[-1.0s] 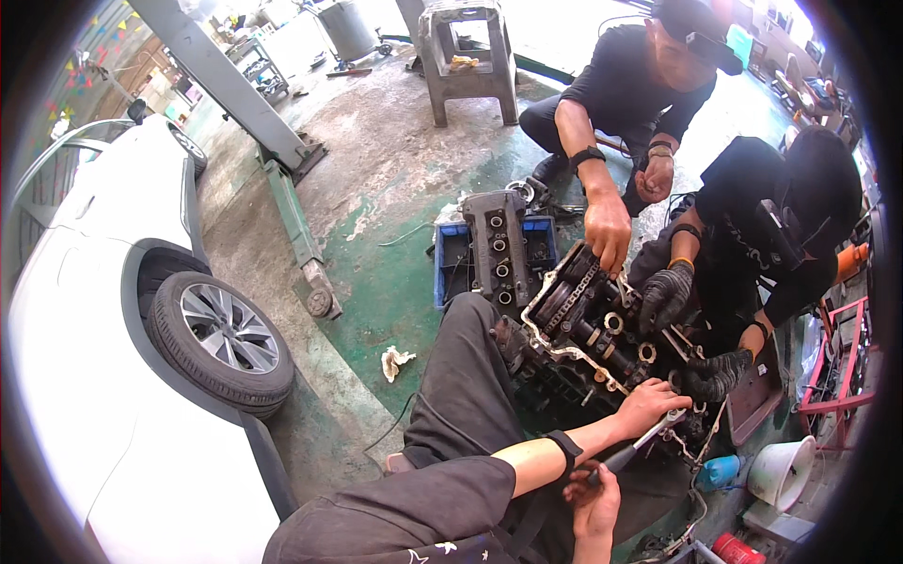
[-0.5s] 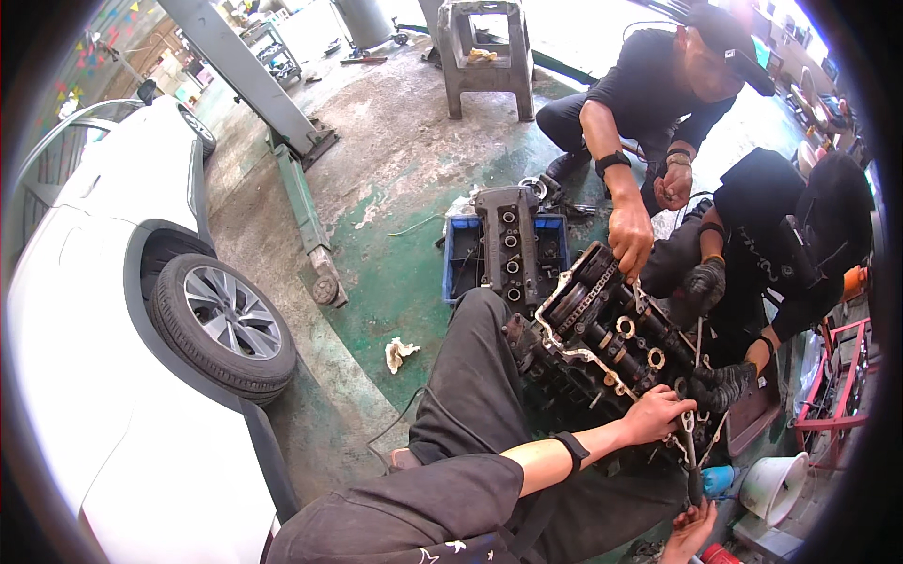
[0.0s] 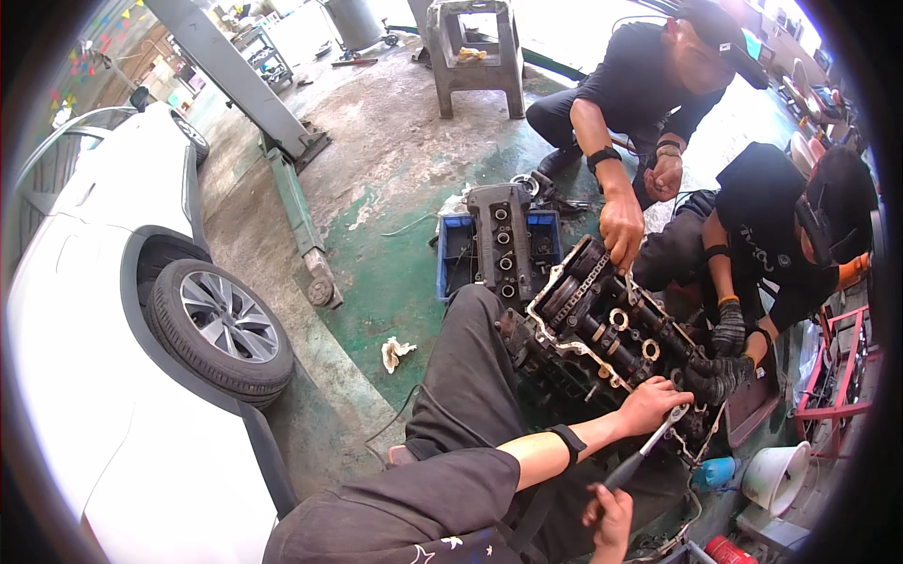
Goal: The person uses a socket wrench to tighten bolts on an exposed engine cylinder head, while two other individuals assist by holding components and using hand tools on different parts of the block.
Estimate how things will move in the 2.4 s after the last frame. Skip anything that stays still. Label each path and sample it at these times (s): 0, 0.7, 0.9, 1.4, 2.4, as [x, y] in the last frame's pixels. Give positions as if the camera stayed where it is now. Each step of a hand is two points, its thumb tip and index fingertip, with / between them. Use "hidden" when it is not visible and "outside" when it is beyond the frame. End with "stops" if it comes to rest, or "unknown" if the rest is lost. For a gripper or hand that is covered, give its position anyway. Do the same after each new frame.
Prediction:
ratchet socket wrench with black handle: [643, 451] [689, 458] [651, 456] [633, 455] [623, 444]
right hand: [601, 484]/[592, 490] [676, 491]/[672, 496] [630, 481]/[624, 486] [604, 475]/[609, 464] [568, 475]/[565, 473]

